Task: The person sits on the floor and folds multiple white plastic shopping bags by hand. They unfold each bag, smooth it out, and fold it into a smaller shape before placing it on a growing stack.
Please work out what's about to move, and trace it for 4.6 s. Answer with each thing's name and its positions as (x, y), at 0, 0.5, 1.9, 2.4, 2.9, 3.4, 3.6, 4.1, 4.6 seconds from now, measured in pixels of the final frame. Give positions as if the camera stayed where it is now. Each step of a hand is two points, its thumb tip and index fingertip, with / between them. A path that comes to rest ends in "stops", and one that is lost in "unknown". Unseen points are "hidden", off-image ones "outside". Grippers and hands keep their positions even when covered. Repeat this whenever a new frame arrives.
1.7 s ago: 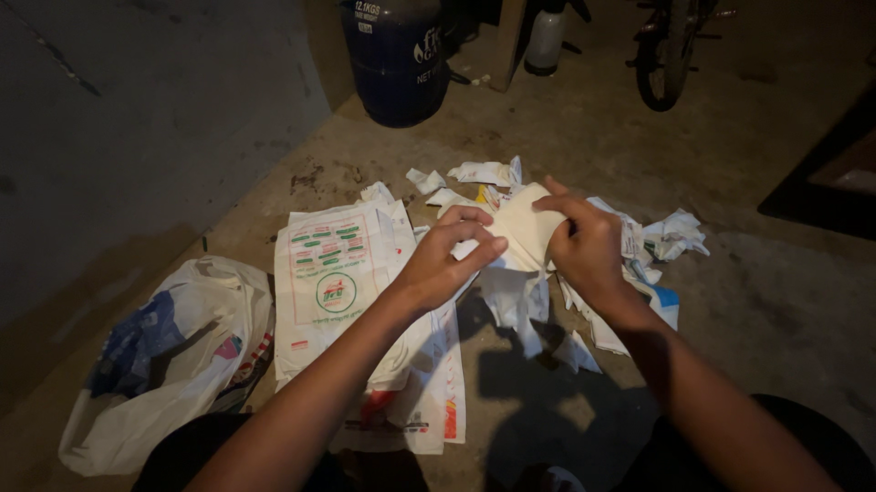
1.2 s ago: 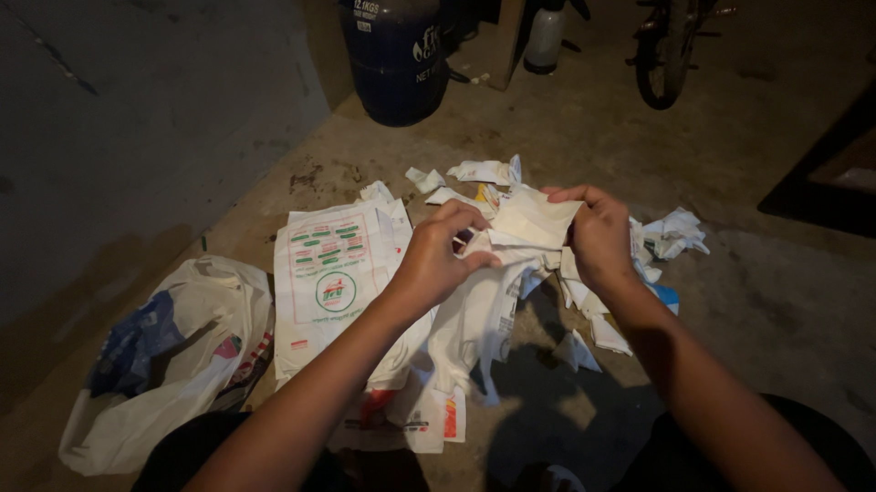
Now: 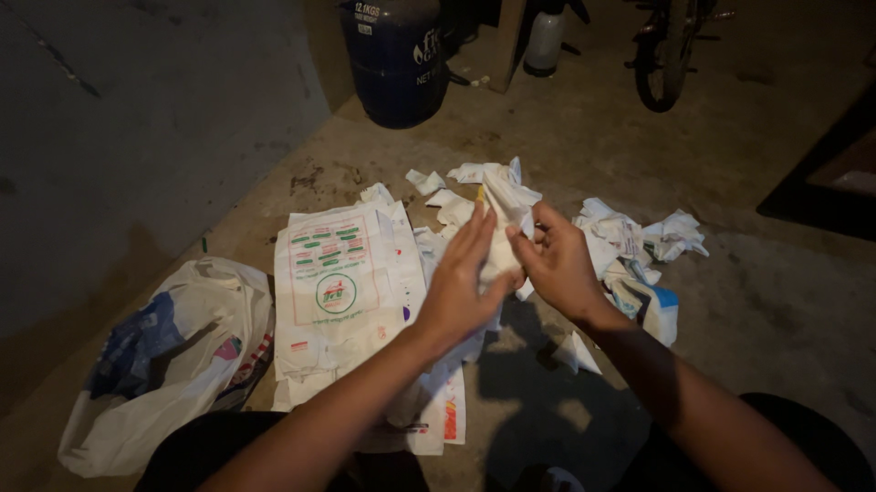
plain white plastic bag: (504, 232) (506, 256) (491, 264) (486, 261) (467, 226) (495, 260) (492, 261) (375, 228) (339, 264)
left hand: (515, 274)/(485, 205) (482, 249)/(486, 216) (459, 235)/(456, 239) (390, 199)/(388, 205) (350, 182)/(357, 188) (430, 217)/(432, 208) (422, 232)/(420, 212) (306, 227)/(289, 206) (365, 307)/(340, 290)
right hand: (507, 232)/(517, 236) (550, 207)/(517, 216) (530, 218)/(513, 232) (608, 185)/(597, 193) (539, 231)/(527, 225) (579, 185)/(569, 183) (575, 192)/(570, 193) (453, 202)/(463, 173) (534, 344)/(540, 336)

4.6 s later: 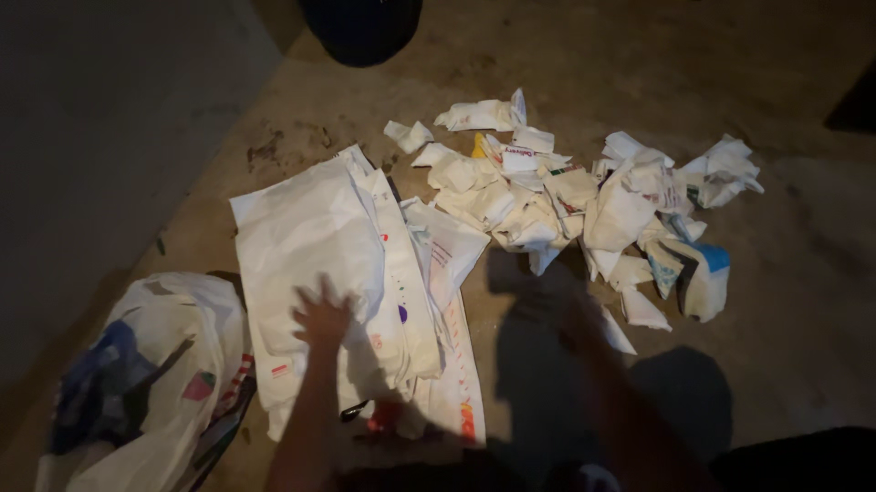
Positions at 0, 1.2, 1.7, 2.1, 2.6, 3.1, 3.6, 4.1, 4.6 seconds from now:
plain white plastic bag: (312, 253) (271, 355) stops
translucent plastic bag: (616, 333) (518, 234) (502, 331) (470, 344) (479, 365) (482, 381) (514, 348) (503, 395) (531, 396)
left hand: (352, 295)/(320, 278) (446, 264)/(433, 207) (465, 259)/(452, 229) (461, 284)/(427, 252) (446, 298)/(438, 285) (449, 292)/(461, 270) (437, 305)/(458, 301) (490, 301)/(470, 284) (468, 290)/(449, 245)
right hand: (548, 319)/(554, 307) (515, 231)/(504, 243) (503, 271)/(510, 243) (498, 274)/(491, 248) (492, 280)/(486, 250) (509, 312)/(492, 278) (571, 205)/(541, 220) (538, 241)/(492, 259) (523, 284)/(499, 268)

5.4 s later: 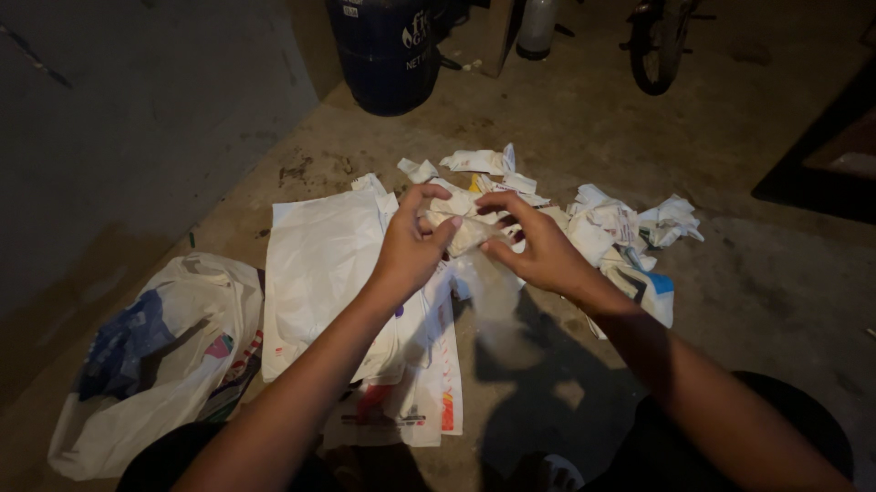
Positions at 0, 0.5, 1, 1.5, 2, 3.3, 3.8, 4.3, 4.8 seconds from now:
translucent plastic bag: (485, 273) (492, 271) (464, 266) (473, 307) (498, 284) (457, 269) (482, 271) (450, 267) (451, 251)
left hand: (460, 220)/(449, 196) (475, 246)/(458, 200) (455, 264)/(460, 246) (467, 248)/(452, 236) (448, 220)/(454, 237) (405, 196)/(426, 206) (400, 199)/(434, 234) (403, 219)/(412, 207) (371, 184)/(389, 205)
right hand: (489, 246)/(486, 211) (509, 215)/(490, 231) (528, 201)/(510, 214) (476, 256)/(471, 230) (527, 209)/(511, 213) (506, 238)/(489, 229) (537, 195)/(559, 200) (528, 259)/(529, 248) (537, 170)/(518, 179)

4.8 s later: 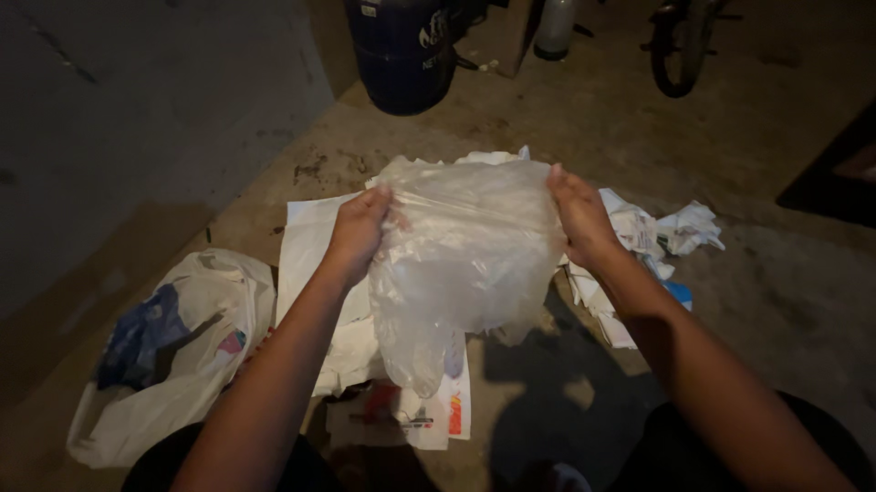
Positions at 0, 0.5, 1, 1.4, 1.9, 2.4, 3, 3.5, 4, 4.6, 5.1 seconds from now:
translucent plastic bag: (465, 253) (357, 263) (357, 273) (359, 266) (339, 270) stops
white bag with red and yellow print: (482, 293) (482, 293) (482, 293) (482, 293) (470, 289) (465, 298) (468, 165) (474, 256) (471, 207) (481, 204) (485, 193)
left hand: (386, 184)/(403, 205) (283, 217)/(269, 216) (385, 288)/(366, 271) (385, 287)/(367, 264) (398, 302)/(386, 274) (386, 316)/(376, 287) (392, 253)/(383, 216) (468, 206)/(477, 207) (464, 188)/(460, 197) (458, 191)/(467, 201) (484, 222)/(475, 202)
right hand: (554, 172)/(535, 181) (415, 233)/(416, 181) (483, 289)/(488, 264) (495, 327)/(494, 303) (487, 317)/(488, 293) (468, 303)/(472, 280) (466, 180)/(466, 149) (479, 262)/(464, 152) (487, 214)/(475, 149) (501, 212)/(471, 178) (495, 206)/(489, 177)

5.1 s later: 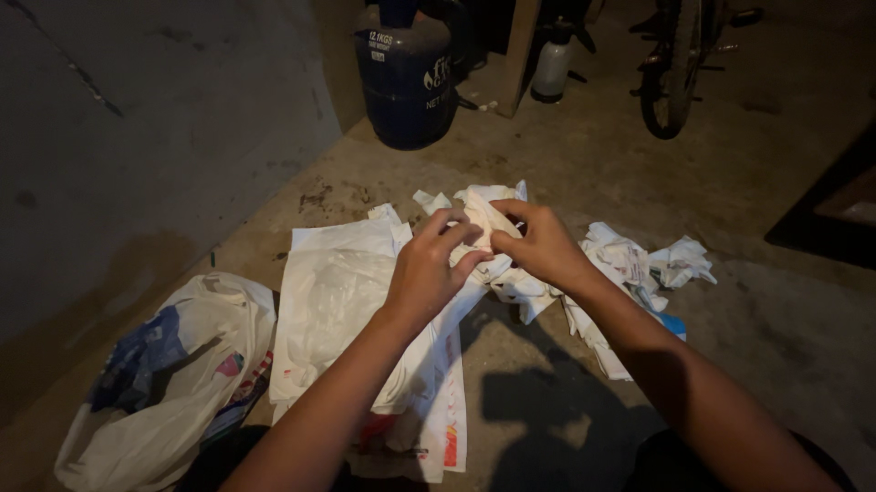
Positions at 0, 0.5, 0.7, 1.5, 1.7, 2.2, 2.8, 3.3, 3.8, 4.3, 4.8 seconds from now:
white bag with red and yellow print: (485, 223) (486, 241) (478, 232) (467, 260) (461, 259) (493, 235) (505, 247) (484, 273) (482, 250) (488, 284) (504, 281)
left hand: (484, 252)/(475, 232) (475, 264)/(469, 258) (466, 243)/(460, 236) (413, 225)/(426, 222) (409, 223)/(422, 220) (464, 220)/(450, 224) (477, 253)/(473, 239) (475, 245)/(466, 230) (443, 223)/(452, 229) (458, 236)/(452, 227) (483, 241)/(480, 224)
right hand: (495, 237)/(490, 210) (493, 253)/(479, 235) (493, 242)/(483, 220) (497, 276)/(476, 245) (492, 273)/(484, 258) (515, 213)/(512, 210) (540, 212)/(559, 191) (493, 265)/(493, 251) (511, 241)/(519, 242) (484, 260)/(485, 246) (504, 245)/(509, 243)

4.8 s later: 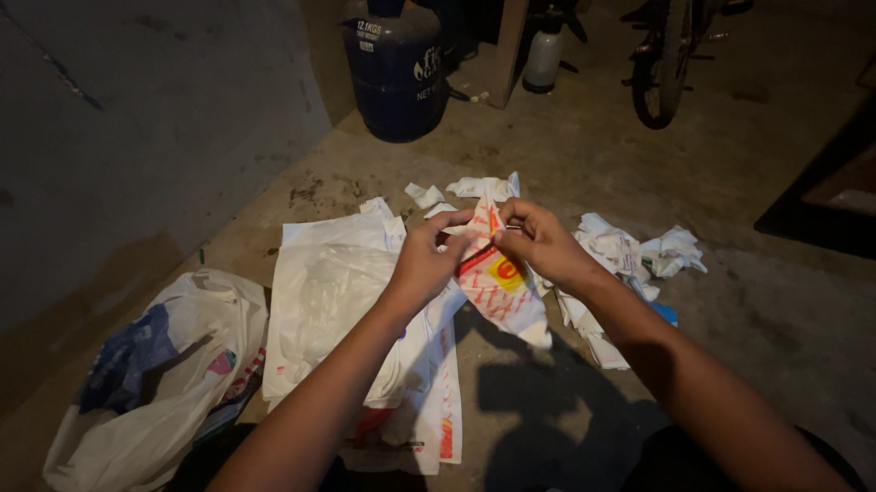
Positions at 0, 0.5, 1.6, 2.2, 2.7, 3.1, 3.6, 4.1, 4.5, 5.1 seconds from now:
white bag with red and yellow print: (498, 273) (479, 274) (469, 263) (488, 274) (467, 264) (483, 261) (487, 263) (479, 236) (482, 256) (494, 248)
left hand: (476, 232)/(473, 215) (451, 211)/(458, 216) (441, 212)/(446, 228) (474, 229)/(466, 201) (444, 206)/(454, 223) (435, 208)/(437, 203) (475, 223)/(480, 207) (468, 225)/(474, 218) (418, 203)/(428, 206) (483, 225)/(457, 189)
right hand: (497, 236)/(502, 235) (496, 245)/(496, 239) (487, 251)/(481, 242) (502, 223)/(492, 236) (485, 243)/(478, 239) (496, 224)/(502, 230) (485, 236)/(485, 219) (486, 231)/(489, 223) (542, 189)/(534, 188) (518, 210)/(494, 197)

